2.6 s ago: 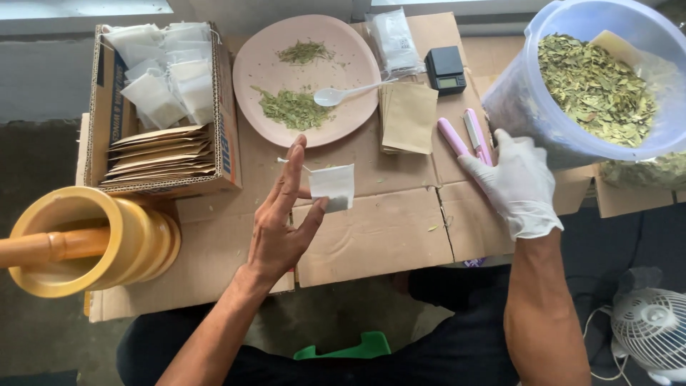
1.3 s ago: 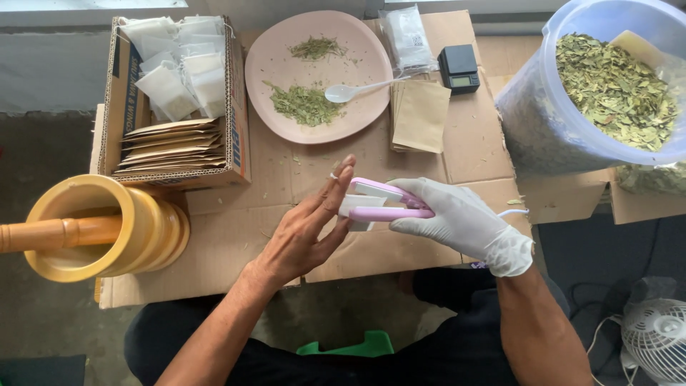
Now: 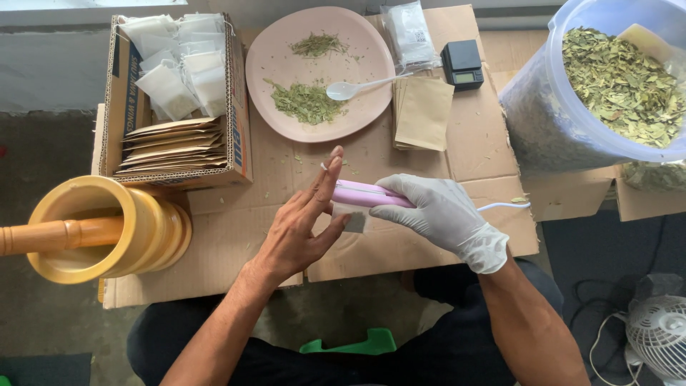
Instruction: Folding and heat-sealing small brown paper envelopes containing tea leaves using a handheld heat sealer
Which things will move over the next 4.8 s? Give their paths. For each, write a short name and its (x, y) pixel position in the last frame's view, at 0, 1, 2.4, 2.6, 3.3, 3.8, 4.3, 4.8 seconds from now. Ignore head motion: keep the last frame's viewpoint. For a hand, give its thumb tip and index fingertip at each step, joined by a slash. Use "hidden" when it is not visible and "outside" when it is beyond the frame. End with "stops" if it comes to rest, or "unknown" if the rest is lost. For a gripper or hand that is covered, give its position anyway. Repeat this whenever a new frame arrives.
white tea bag with string: (350, 216) (349, 212) (353, 216) (350, 214) (341, 207) stops
pink handheld heat sealer: (386, 196) (380, 196) (380, 197) (377, 194) (369, 187) stops
left hand: (346, 216)/(341, 161) (342, 214)/(330, 151) (345, 212)/(324, 152) (344, 212)/(319, 149) (340, 207)/(304, 144) stops
right hand: (376, 213)/(377, 192) (370, 209)/(371, 193) (373, 211)/(370, 194) (371, 209)/(371, 188) (368, 199)/(368, 176) stops

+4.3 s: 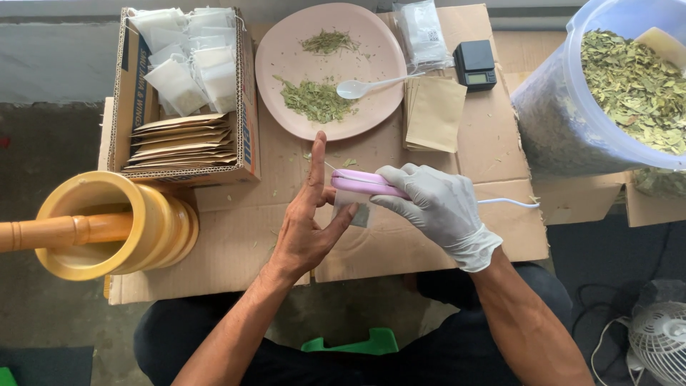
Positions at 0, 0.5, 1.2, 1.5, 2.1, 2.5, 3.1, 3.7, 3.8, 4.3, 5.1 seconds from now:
white tea bag with string: (353, 205) (354, 205) (353, 205) (353, 205) (353, 205) (354, 204) (355, 204) (356, 205) (355, 205) (352, 197) (334, 180)
pink handheld heat sealer: (381, 186) (380, 187) (380, 188) (380, 188) (383, 188) (386, 189) (387, 190) (388, 192) (389, 192) (409, 176) (521, 158)
left hand: (353, 207)/(318, 142) (353, 209)/(321, 143) (352, 208)/(321, 144) (353, 208)/(321, 144) (353, 208)/(323, 144) (352, 207)/(324, 143) (354, 207)/(326, 143) (354, 209)/(326, 144) (354, 210)/(326, 144) (349, 205)/(316, 141) (330, 185)/(283, 133)
right hand: (379, 198)/(382, 174) (379, 200)/(382, 179) (380, 199)/(383, 180) (380, 200)/(383, 180) (378, 202)/(381, 182) (379, 201)/(381, 181) (379, 200)/(382, 180) (380, 204)/(380, 178) (379, 205)/(379, 178) (400, 193)/(401, 154) (496, 161)/(523, 138)

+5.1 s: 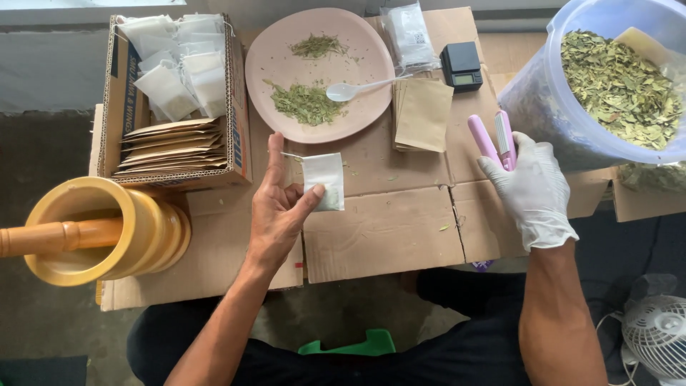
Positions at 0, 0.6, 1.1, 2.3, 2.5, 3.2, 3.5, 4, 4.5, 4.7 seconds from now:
white tea bag with string: (324, 181) (325, 186) (325, 187) (326, 193) (332, 194) (350, 217) (352, 218) (353, 217) (415, 155) (385, 178)
pink handheld heat sealer: (497, 153) (485, 154) (487, 164) stops
brown paper envelope: (423, 115) (423, 115) (423, 115) (421, 112) (417, 112) (338, 192) (330, 198) (335, 201) (336, 220) (340, 222)
left hand: (320, 186)/(273, 136) (319, 193)/(276, 144) (317, 197)/(275, 148) (324, 197)/(278, 131) (326, 203)/(288, 141) (344, 224)/(316, 152) (347, 225)/(323, 155) (351, 229)/(339, 157) (336, 213)/(271, 138) (336, 213)/(278, 137)
right hand: (484, 159)/(511, 137) (467, 161)/(504, 134) (462, 166)/(503, 133) (424, 147)/(422, 139) (432, 129)/(427, 125) (356, 190)/(354, 156) (358, 186)/(350, 160) (359, 208)/(356, 198) (416, 150)/(415, 121) (378, 183)/(371, 169)

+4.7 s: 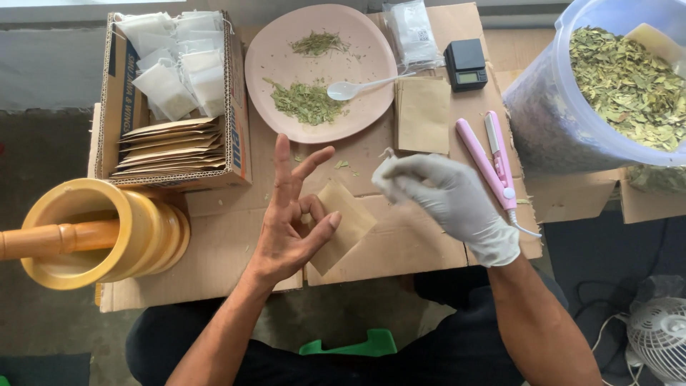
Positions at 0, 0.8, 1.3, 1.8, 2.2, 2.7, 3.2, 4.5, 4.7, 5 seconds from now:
white tea bag with string: (386, 179) (385, 213) (384, 232) hidden hidden hidden hidden hidden hidden hidden
brown paper envelope: (339, 225) (349, 199) (360, 217) (356, 208) (357, 216) (362, 220) (365, 210) (369, 194) (369, 196) (368, 213)
left hand: (335, 215)/(276, 137) (364, 236)/(372, 195) (363, 238)/(370, 199) (353, 233)/(358, 160) (347, 237)/(369, 165) (355, 241)/(374, 183) (361, 233)/(374, 181) (317, 196)/(325, 174) (351, 231)/(314, 137) (369, 236)/(372, 178)
right hand: (378, 185)/(372, 171) (358, 213)/(365, 212) (359, 209)/(369, 223) (370, 212)/(366, 204) (359, 218)/(355, 203) (359, 217)/(355, 212) (358, 212)/(354, 203) (373, 199)/(370, 179) (384, 202)/(376, 178) (369, 211)/(356, 191)

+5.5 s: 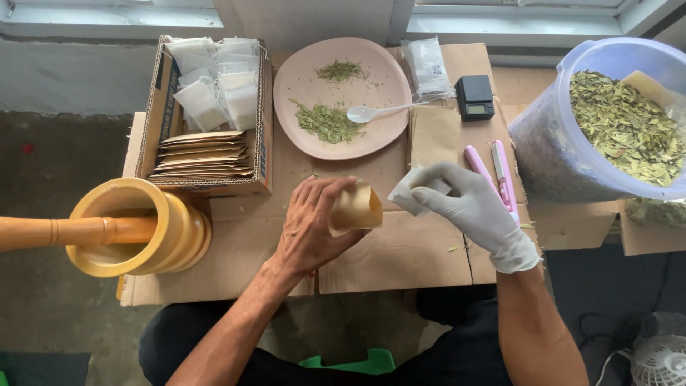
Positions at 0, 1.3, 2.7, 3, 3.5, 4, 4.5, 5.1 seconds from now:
white tea bag with string: (413, 191) (386, 191) (376, 195) hidden hidden hidden hidden hidden
brown paper envelope: (355, 207) (352, 202) (354, 206) (360, 211) (361, 198) (372, 197) (374, 200) (378, 202)
left hand: (364, 230)/(354, 177) (365, 223)/(346, 173) (364, 222)/(351, 181) (368, 226)/(357, 187) (365, 217)/(334, 159) (340, 204)/(341, 183) stops
right hand: (414, 195)/(415, 181) (375, 198)/(387, 152) (373, 210)/(367, 198) (361, 232)/(357, 216) (360, 207)/(358, 182) (376, 214)/(365, 192) (373, 214)/(362, 191) (377, 231)/(369, 196)

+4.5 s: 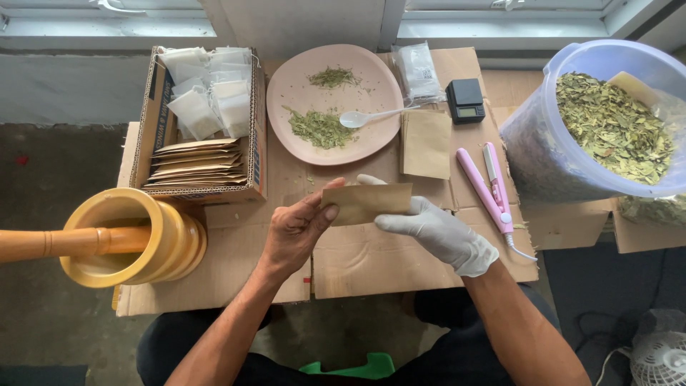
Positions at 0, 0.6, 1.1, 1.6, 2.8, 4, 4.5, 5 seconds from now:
brown paper envelope: (367, 204) (371, 206) (366, 214) (362, 213) (339, 188) (358, 199) (357, 227) (362, 221)
left hand: (334, 209)/(340, 181) (335, 213)/(340, 186) (354, 222)/(363, 208) (366, 216)/(364, 227) (306, 195)/(322, 162) (324, 208)/(343, 175) (349, 234)/(361, 216) (350, 229)/(358, 209)
right hand: (365, 218)/(355, 195) (371, 234)/(362, 199) (363, 240)/(358, 181) (355, 245)/(349, 184) (381, 193)/(386, 176) (386, 200)/(382, 193) (377, 225)/(370, 216) (377, 213)/(379, 192)

